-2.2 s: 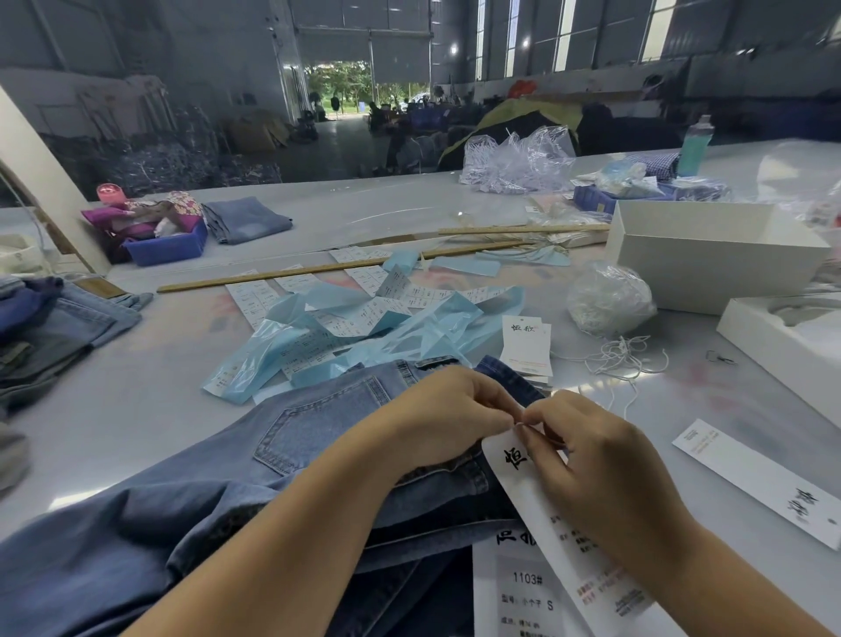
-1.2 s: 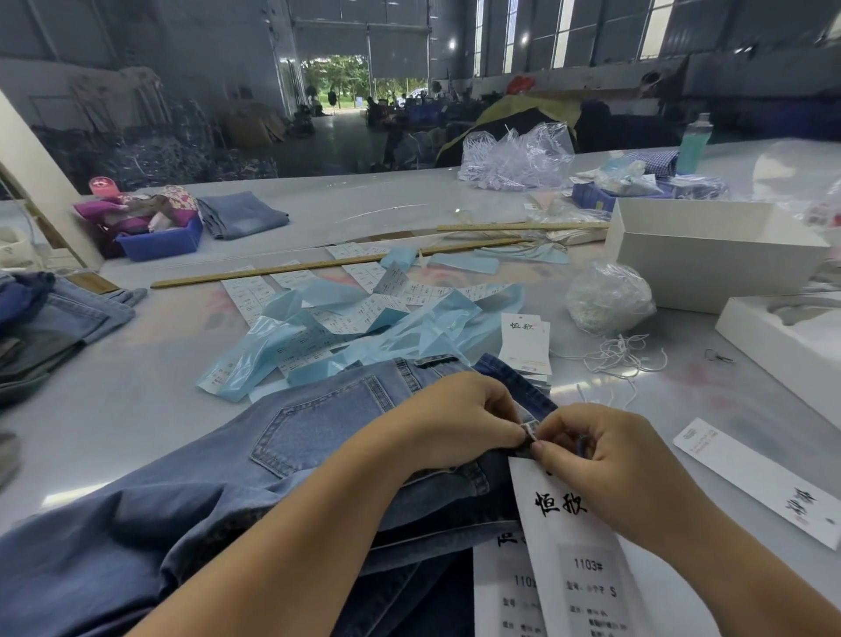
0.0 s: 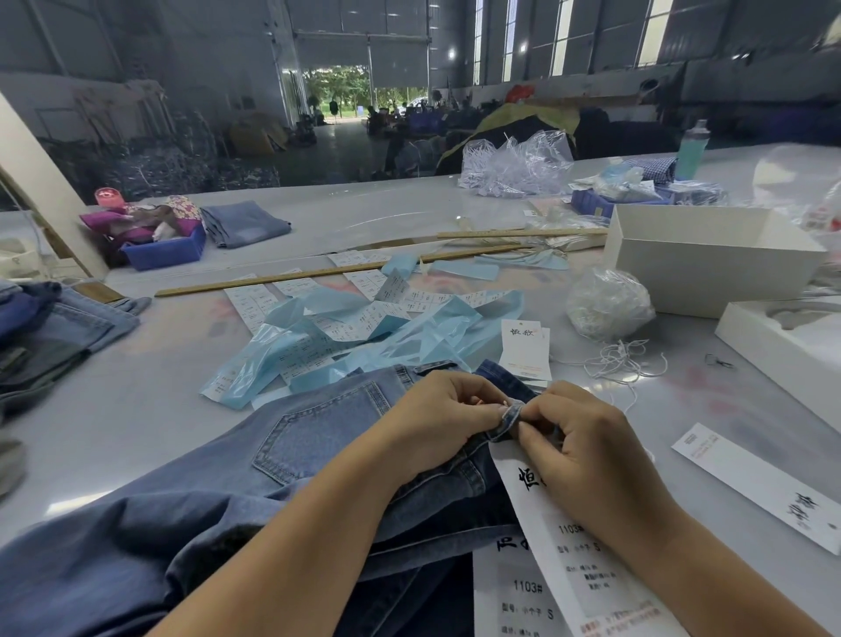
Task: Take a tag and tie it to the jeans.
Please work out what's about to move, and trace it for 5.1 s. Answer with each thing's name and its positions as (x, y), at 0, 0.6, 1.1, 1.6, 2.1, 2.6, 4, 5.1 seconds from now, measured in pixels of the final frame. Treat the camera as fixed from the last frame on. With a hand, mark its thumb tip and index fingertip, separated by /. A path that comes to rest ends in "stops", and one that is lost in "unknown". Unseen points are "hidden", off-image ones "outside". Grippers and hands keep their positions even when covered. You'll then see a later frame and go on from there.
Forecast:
white paper hang tag: (576, 552) (548, 534) (495, 514) (486, 515) (491, 523) (493, 529) (505, 544) (506, 548)
white tag string: (509, 406) (513, 409) (503, 388) (535, 400) (526, 391) (527, 408) (530, 421) (542, 435)
left hand: (510, 414)/(517, 419) (480, 381)/(487, 385) (488, 360)/(492, 362) (509, 380)/(516, 390) (531, 397)/(534, 403) (519, 396)/(524, 416) (529, 402)/(531, 422) (536, 416)/(531, 419)
right hand: (517, 427)/(517, 437) (583, 453)/(560, 456) (587, 442)/(558, 427) (544, 436)/(518, 405) (531, 394)/(529, 395) (532, 410)/(528, 406) (533, 404)/(524, 400) (536, 413)/(526, 415)

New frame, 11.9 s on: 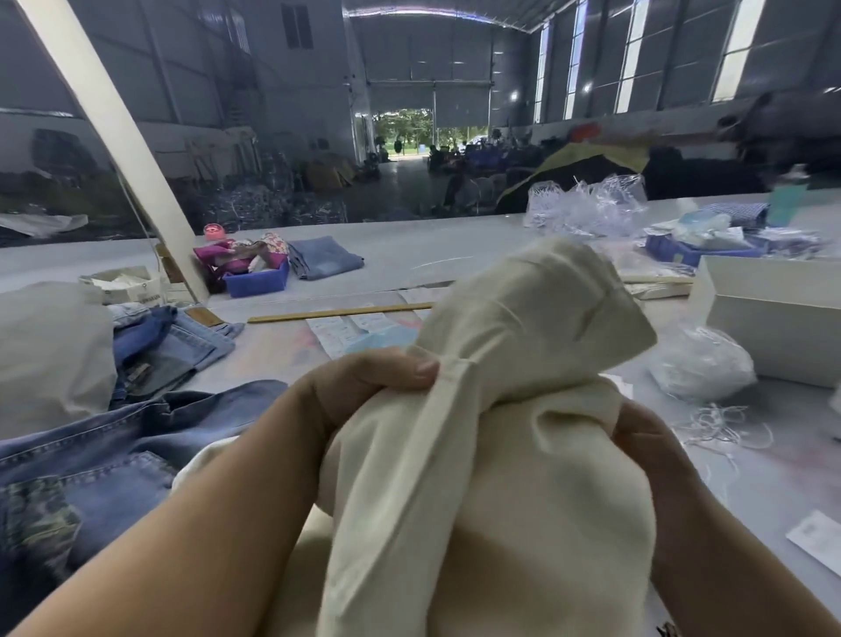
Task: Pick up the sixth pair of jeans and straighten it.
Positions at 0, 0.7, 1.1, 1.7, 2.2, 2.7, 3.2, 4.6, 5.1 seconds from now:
cream jeans: (486, 460) (541, 451) (495, 522) (413, 499) (413, 512) (442, 519) (432, 494) (415, 525) (420, 527)
left hand: (452, 395)/(461, 392) (499, 389)/(526, 375) (514, 424)/(477, 402) (303, 375)/(305, 378) (479, 529)/(432, 448) (503, 372)/(481, 439) (524, 360)/(503, 411) (471, 469)/(495, 456) (473, 446)/(490, 422)

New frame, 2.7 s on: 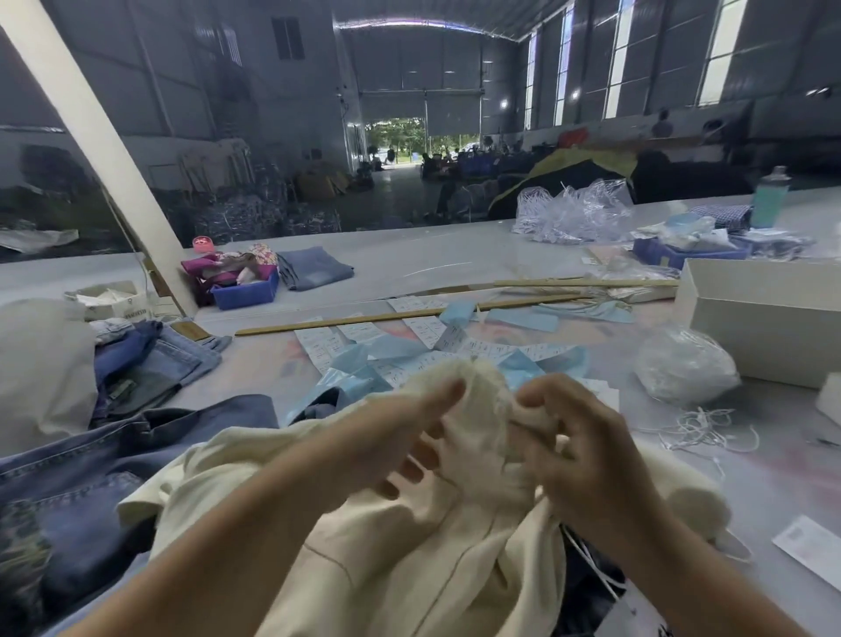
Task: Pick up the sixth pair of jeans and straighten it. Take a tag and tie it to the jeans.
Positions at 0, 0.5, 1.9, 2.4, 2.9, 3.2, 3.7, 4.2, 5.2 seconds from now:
cream jeans: (420, 532) (406, 512) (393, 548) (398, 551) (433, 559) (432, 561) (424, 559) (421, 552) (528, 531)
left hand: (472, 382)/(456, 450) (496, 368)/(478, 420) (444, 481)/(469, 466) (448, 457)/(465, 432) (461, 430)/(466, 412) (466, 431)/(484, 420) (473, 443)/(483, 440) (471, 434)/(481, 436) (463, 403)/(458, 407)
right hand: (510, 424)/(516, 425) (510, 490)/(515, 464) (480, 409)/(476, 402) (483, 418)/(485, 421) (475, 427)/(474, 417) (497, 416)/(492, 407) (495, 434)/(509, 414) (496, 433)/(503, 428) (574, 432)/(604, 403)

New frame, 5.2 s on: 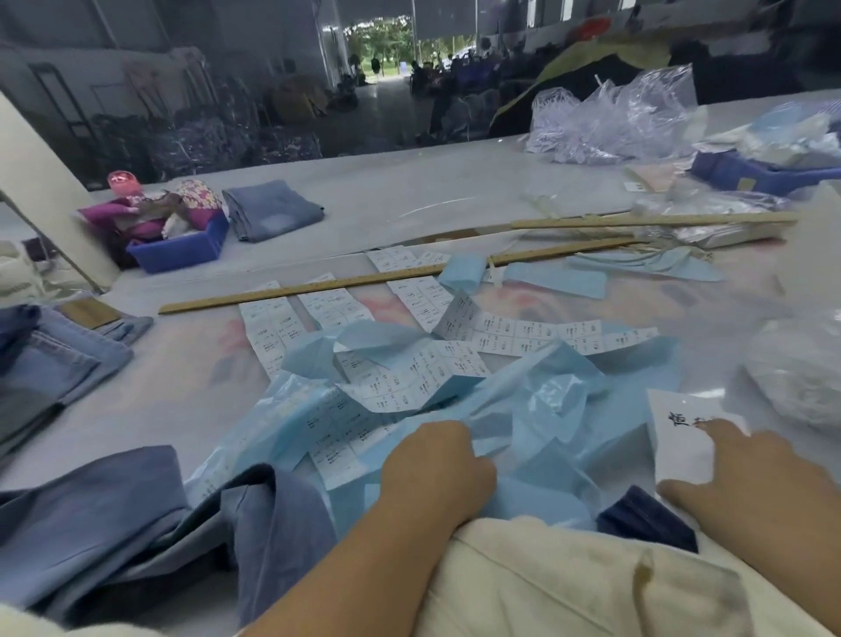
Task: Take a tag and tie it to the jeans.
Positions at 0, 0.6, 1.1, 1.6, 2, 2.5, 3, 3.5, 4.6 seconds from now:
white paper hang tag: (690, 447) (662, 438) (637, 431) (684, 395) (655, 405) (662, 394) (739, 374) (684, 370) (627, 422)
white paper hang tag: hidden hidden hidden hidden hidden (678, 410) (698, 416) (698, 431) (698, 431)
blue-backed sticker strip: (539, 336) (539, 336) (539, 336) (539, 336) (539, 336) (539, 336) (539, 336) (520, 341) (546, 318)

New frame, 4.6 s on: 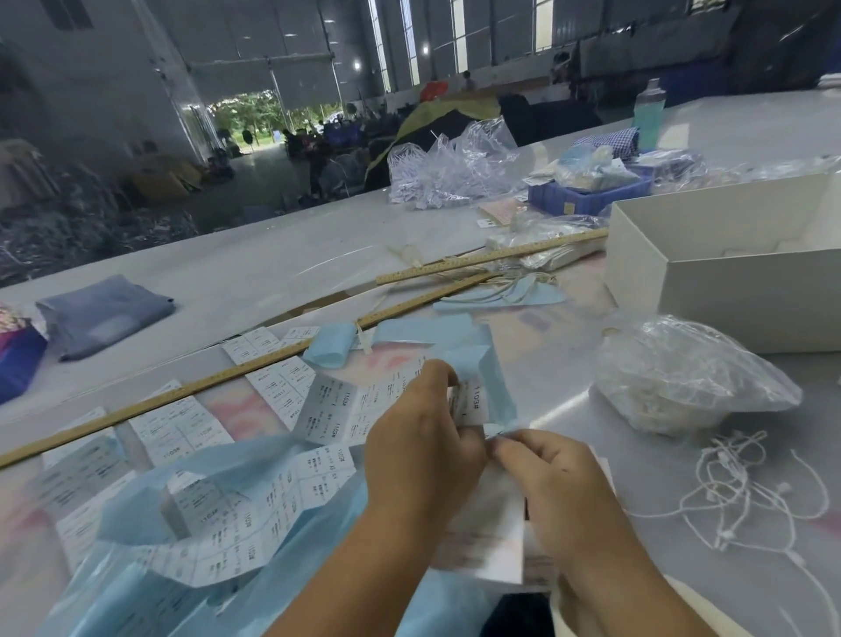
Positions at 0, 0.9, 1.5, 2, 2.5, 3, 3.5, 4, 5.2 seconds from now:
white paper hang tag: (489, 519) (499, 507) (469, 445) (493, 425) (569, 480) outside hidden hidden (663, 542)
blue-backed sticker strip: (401, 394) (498, 406) (455, 344) (435, 401) stops
small white size sticker: (469, 401) (486, 421) (436, 408) (393, 397) (436, 385) hidden hidden hidden (661, 559)
left hand: (466, 418)/(459, 392) (474, 425)/(479, 406) (406, 388)/(413, 400) (379, 381)/(376, 361) (456, 375)/(473, 361) unknown
right hand: (484, 439)/(468, 448) (498, 433)/(484, 445) (428, 378)/(420, 380) (471, 386)/(475, 399) (580, 465)/(549, 433) outside unknown

